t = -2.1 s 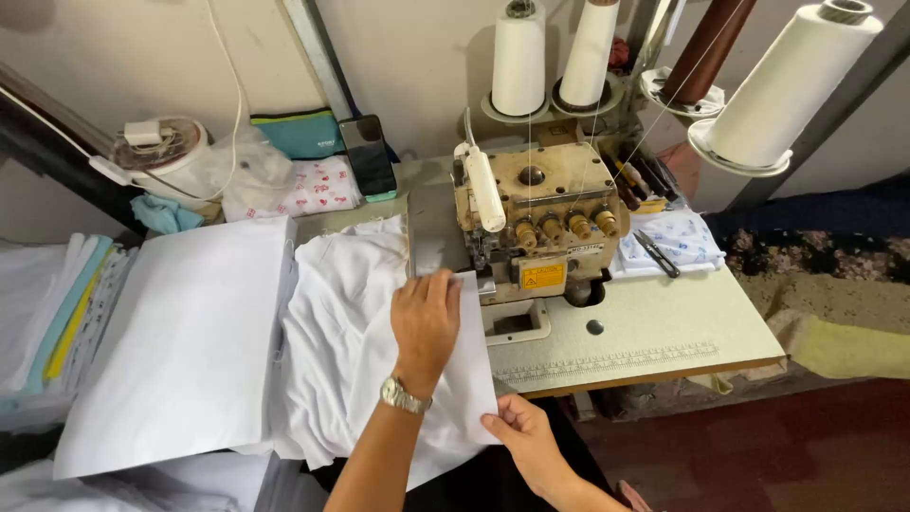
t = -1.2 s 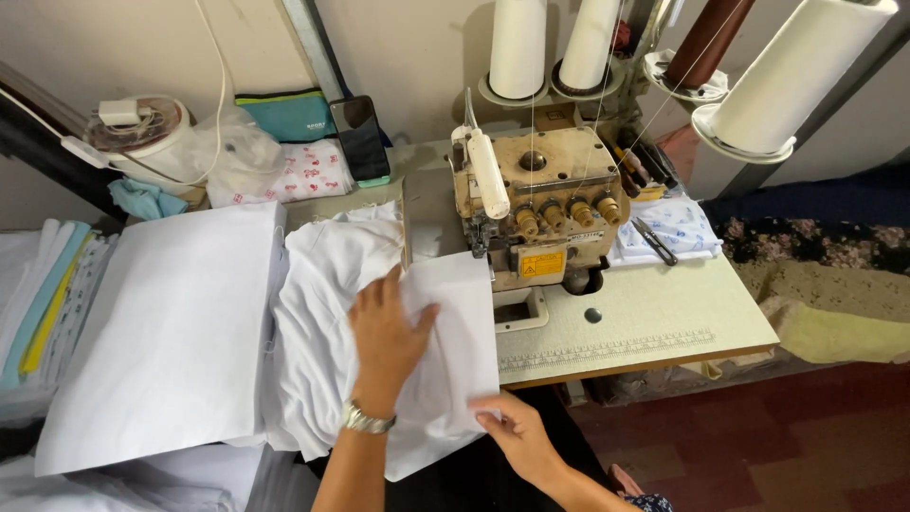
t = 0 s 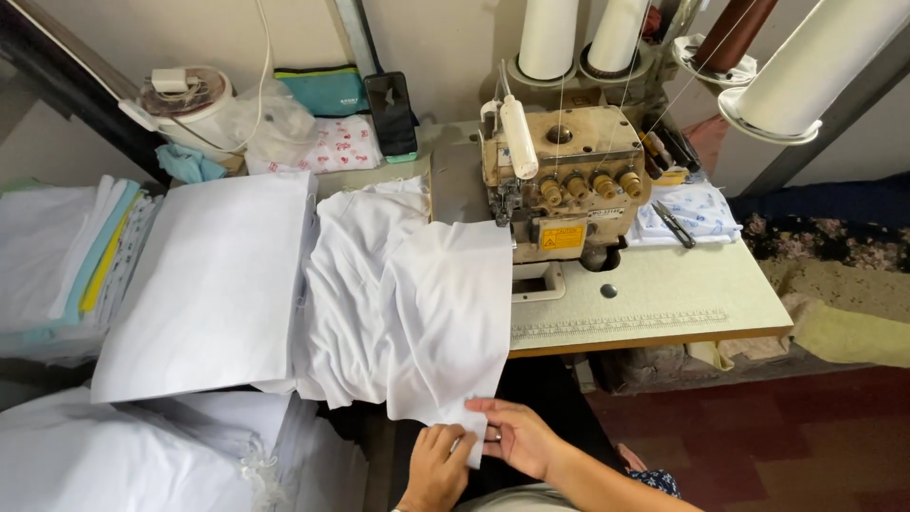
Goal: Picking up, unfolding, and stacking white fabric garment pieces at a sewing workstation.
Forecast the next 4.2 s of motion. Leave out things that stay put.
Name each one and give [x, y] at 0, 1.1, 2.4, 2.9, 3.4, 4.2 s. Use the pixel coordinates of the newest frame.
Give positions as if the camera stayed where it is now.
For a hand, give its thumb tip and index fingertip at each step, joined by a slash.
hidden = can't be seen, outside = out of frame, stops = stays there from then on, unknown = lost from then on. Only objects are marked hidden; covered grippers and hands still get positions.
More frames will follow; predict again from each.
white fabric garment piece: [448, 324] [465, 313] [473, 303] [473, 295] [472, 280] [463, 247]
left hand: [453, 442]/[473, 434] [471, 254]/[473, 250] [477, 244]/[477, 239] [472, 235]/[462, 226] [472, 223]/[472, 219] [470, 225]/[469, 204]
right hand: [486, 415]/[469, 405] [509, 377]/[506, 372] [513, 374]/[511, 371] [512, 361]/[509, 356] [511, 334]/[508, 329] [514, 286]/[513, 278]

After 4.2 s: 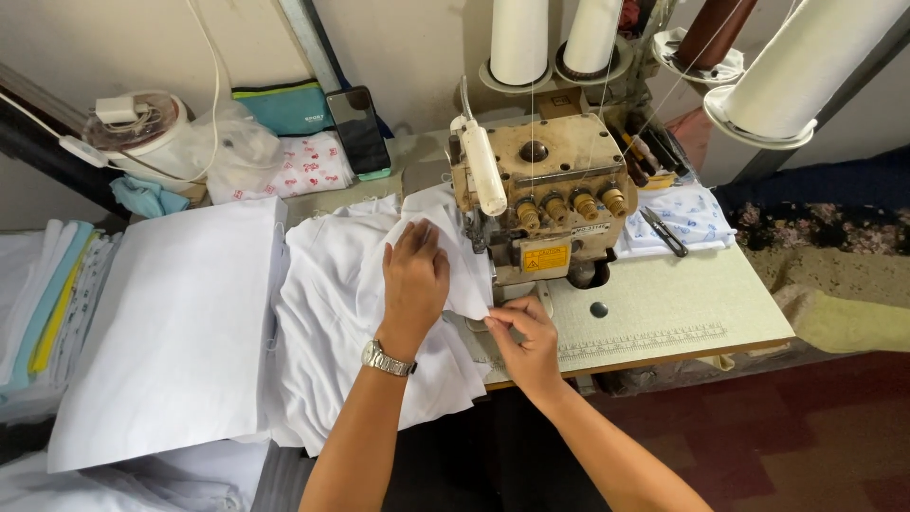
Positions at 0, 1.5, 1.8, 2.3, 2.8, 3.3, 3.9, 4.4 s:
white fabric garment piece: [434, 277] [420, 255] [422, 249] [404, 292] [473, 328] [447, 366] [442, 440] [413, 400]
left hand: [440, 252]/[438, 229] [412, 220]/[406, 213] [400, 217]/[404, 234] [368, 273]/[344, 247] [453, 352]/[453, 346] [400, 335]/[414, 326] [414, 466]/[470, 411] [273, 379]/[265, 319]
right hand: [490, 317]/[488, 309] [499, 319]/[491, 303] [499, 354]/[492, 338] [472, 340]/[466, 309] [511, 276]/[506, 279] [499, 361]/[505, 348] [469, 430]/[466, 396] [513, 275]/[516, 263]

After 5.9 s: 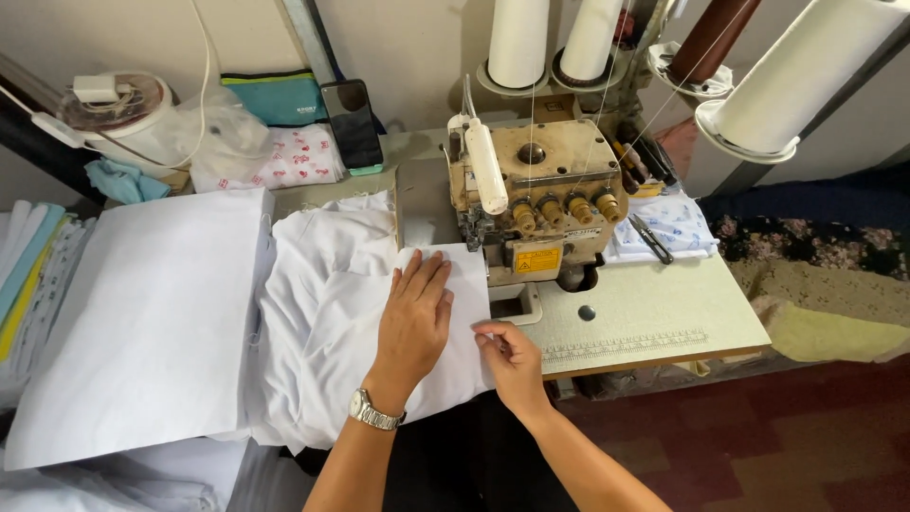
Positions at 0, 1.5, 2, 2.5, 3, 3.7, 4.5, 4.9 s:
white fabric garment piece: [405, 338] [399, 357] [393, 356] [399, 353] [417, 345] [428, 342] [428, 338] [426, 320]
left hand: [446, 295]/[449, 266] [413, 481]/[422, 472] [386, 416]/[376, 418] [373, 366]/[380, 359] [398, 326]/[403, 324] [438, 284]/[440, 277] [438, 273]/[440, 269] [436, 255]/[438, 250]
right hand: [482, 339]/[475, 330] [481, 437]/[465, 425] [470, 436]/[466, 435] [476, 428]/[472, 427] [483, 422]/[479, 416] [495, 413]/[492, 412] [492, 410]/[491, 410] [489, 387]/[488, 387]

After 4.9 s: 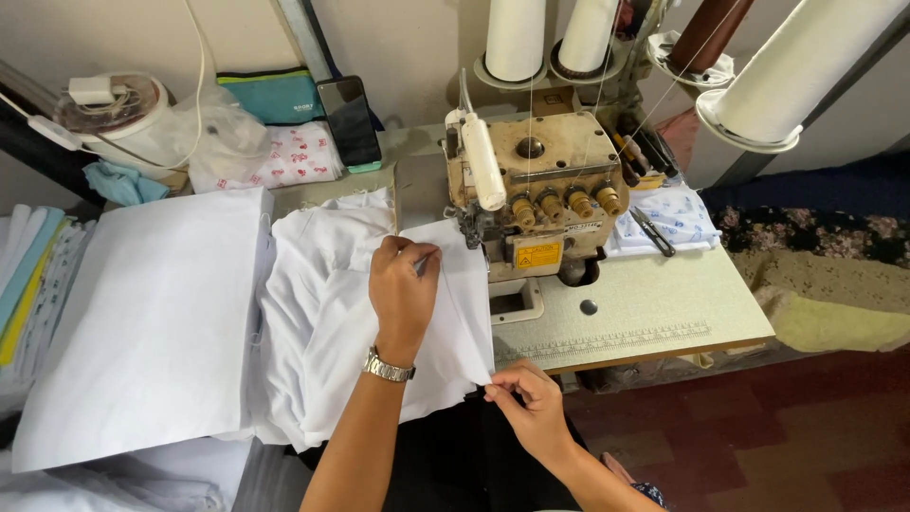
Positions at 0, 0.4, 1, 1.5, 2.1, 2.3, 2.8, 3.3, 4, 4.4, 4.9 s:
white fabric garment piece: [424, 320] [425, 304] [419, 289] [417, 270] [415, 253] [414, 250] [414, 248] [407, 240] [461, 337] [468, 330] [457, 349]
left hand: [433, 254]/[435, 250] [432, 238]/[425, 237] [429, 258]/[430, 243] [429, 260]/[425, 227] [424, 235]/[415, 206] [419, 231]/[407, 202] [413, 221]/[397, 199] [380, 227]/[377, 211] [464, 350]/[451, 321] [452, 347]/[446, 326] [449, 366]/[447, 359]
right hand: [488, 387]/[487, 386] [483, 366]/[483, 364] [479, 334]/[480, 332] [479, 304]/[480, 300] [481, 271]/[477, 264] [482, 268]/[475, 258] [487, 320]/[483, 301] [492, 355]/[486, 347] [489, 296]/[484, 293] [499, 277]/[492, 262] [467, 372]/[467, 324]

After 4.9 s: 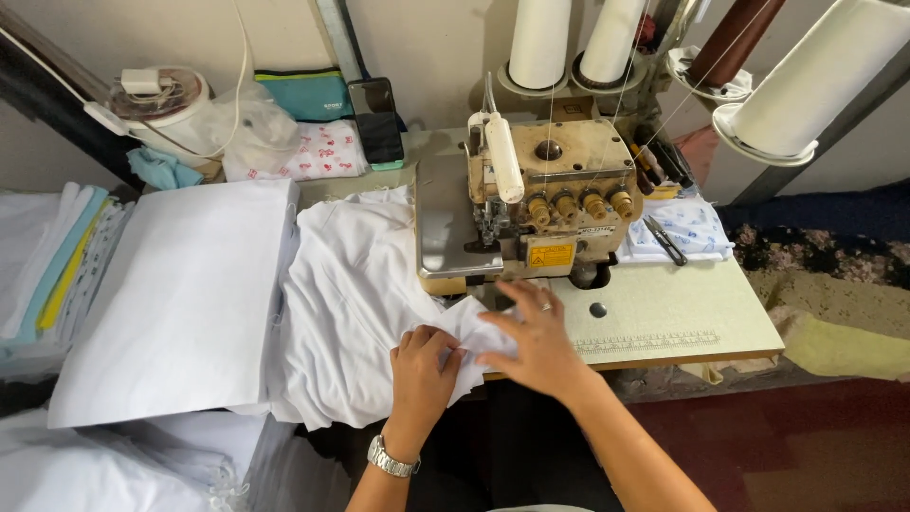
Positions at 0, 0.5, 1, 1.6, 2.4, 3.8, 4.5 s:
white fabric garment piece: [466, 338] [478, 352] [412, 486] [344, 323] [339, 308] stops
left hand: [458, 354]/[457, 347] [456, 341]/[461, 331] outside [256, 224]/[227, 190] [241, 407]/[240, 386] [202, 396]/[201, 389] [205, 389]/[205, 387]
right hand: [475, 359]/[478, 313] [516, 328]/[498, 323] outside/[622, 492] [356, 257]/[355, 188] [297, 361]/[292, 352] [222, 389]/[226, 379] [230, 385]/[231, 380]

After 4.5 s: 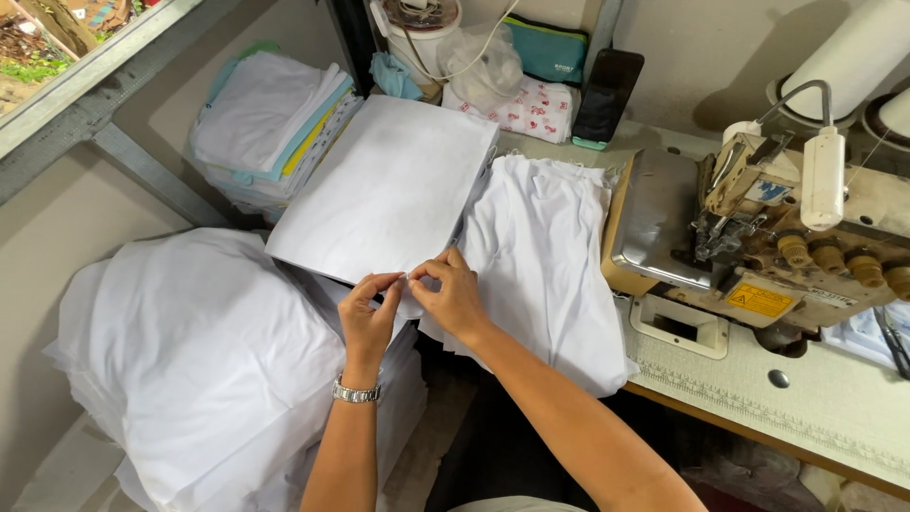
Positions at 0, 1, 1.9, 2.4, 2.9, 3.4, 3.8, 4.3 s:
white fabric garment piece: [387, 192] [394, 188] [262, 161] [608, 438] [643, 362] [611, 332] [628, 336] [629, 330]
left hand: [403, 279]/[404, 277] [400, 269]/[396, 264] [167, 158]/[168, 154] [608, 331]/[613, 317] [687, 253]/[697, 250] [704, 261]/[696, 251] [703, 290]/[697, 274] [694, 280]/[695, 263]
right hand: [411, 284]/[413, 281] [443, 315]/[427, 303] [481, 343]/[459, 317] [618, 394]/[594, 311] [631, 402]/[651, 407] [628, 391]/[636, 400] [635, 404]/[637, 406] [649, 395]/[650, 394]

